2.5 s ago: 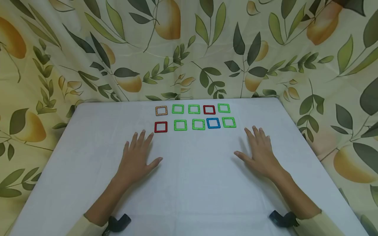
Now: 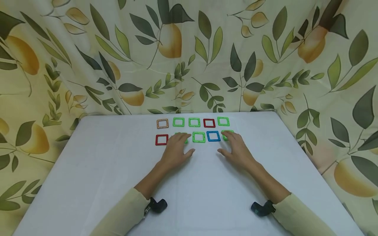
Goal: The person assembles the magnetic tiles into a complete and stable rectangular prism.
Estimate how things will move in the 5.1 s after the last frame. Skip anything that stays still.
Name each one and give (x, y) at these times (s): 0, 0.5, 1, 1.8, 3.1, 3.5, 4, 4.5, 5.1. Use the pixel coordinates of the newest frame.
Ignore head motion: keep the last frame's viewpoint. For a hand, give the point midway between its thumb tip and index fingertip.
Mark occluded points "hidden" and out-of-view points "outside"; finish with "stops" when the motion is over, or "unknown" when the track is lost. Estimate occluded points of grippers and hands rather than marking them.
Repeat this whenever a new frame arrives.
green square magnetic tile: (199, 137) (199, 137) (199, 137) (199, 137) (199, 140) (198, 142) (197, 144) (195, 147) (194, 148)
blue square magnetic tile: (213, 136) (213, 136) (213, 136) (213, 136) (213, 138) (213, 139) (213, 142) (212, 146) (210, 148)
left hand: (199, 142) (201, 140) (203, 137) (205, 137) (205, 139) (204, 141) (204, 143) (202, 146) (201, 147)
right hand: (226, 141) (224, 139) (223, 136) (221, 134) (218, 138) (219, 139) (219, 142) (218, 145) (216, 148)

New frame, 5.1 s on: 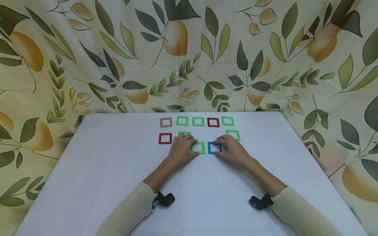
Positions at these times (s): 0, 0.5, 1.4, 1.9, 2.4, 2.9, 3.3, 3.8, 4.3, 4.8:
left hand: (205, 147) (205, 147) (206, 147) (206, 147) (200, 140) (193, 138) stops

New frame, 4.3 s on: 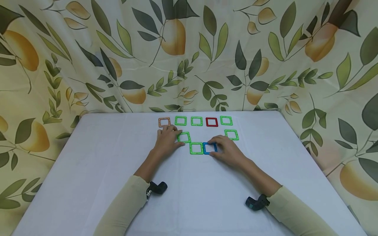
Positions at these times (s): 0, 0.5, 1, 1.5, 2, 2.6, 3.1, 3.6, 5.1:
green square magnetic tile: (184, 137) (183, 137) (185, 136) (187, 138) (190, 139) stops
left hand: (190, 137) (190, 137) (191, 137) (194, 140) (197, 141) stops

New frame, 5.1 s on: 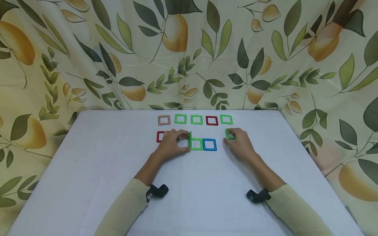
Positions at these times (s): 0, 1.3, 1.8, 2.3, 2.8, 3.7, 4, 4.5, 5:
green square magnetic tile: (231, 134) (232, 134) (233, 135) (232, 133) (231, 134) (226, 135) (221, 136) (213, 139) (207, 142)
right hand: (232, 134) (239, 135) (240, 135) (242, 134) (242, 133) (236, 134) (232, 136) (224, 138) (217, 141)

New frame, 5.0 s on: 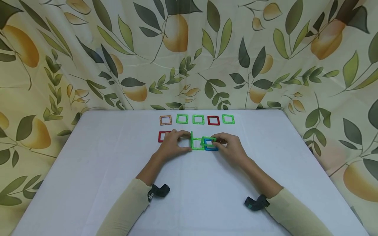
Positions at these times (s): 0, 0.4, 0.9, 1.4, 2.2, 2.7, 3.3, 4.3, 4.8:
green square magnetic tile: (209, 142) (205, 143) (203, 144) (200, 145) stops
right hand: (219, 140) (215, 142) (213, 142) (210, 143) (210, 147) (210, 149) (210, 149) (212, 148) (218, 140)

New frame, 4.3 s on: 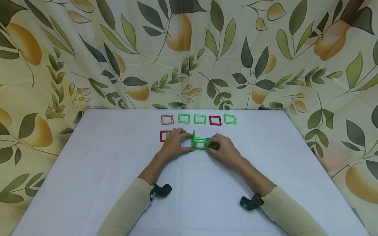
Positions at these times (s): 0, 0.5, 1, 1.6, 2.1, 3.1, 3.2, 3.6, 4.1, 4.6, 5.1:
right hand: (213, 148) (220, 140) (229, 131) (235, 128) (240, 123) (240, 117) (240, 117) (240, 119) (243, 120) (245, 121) (242, 124)

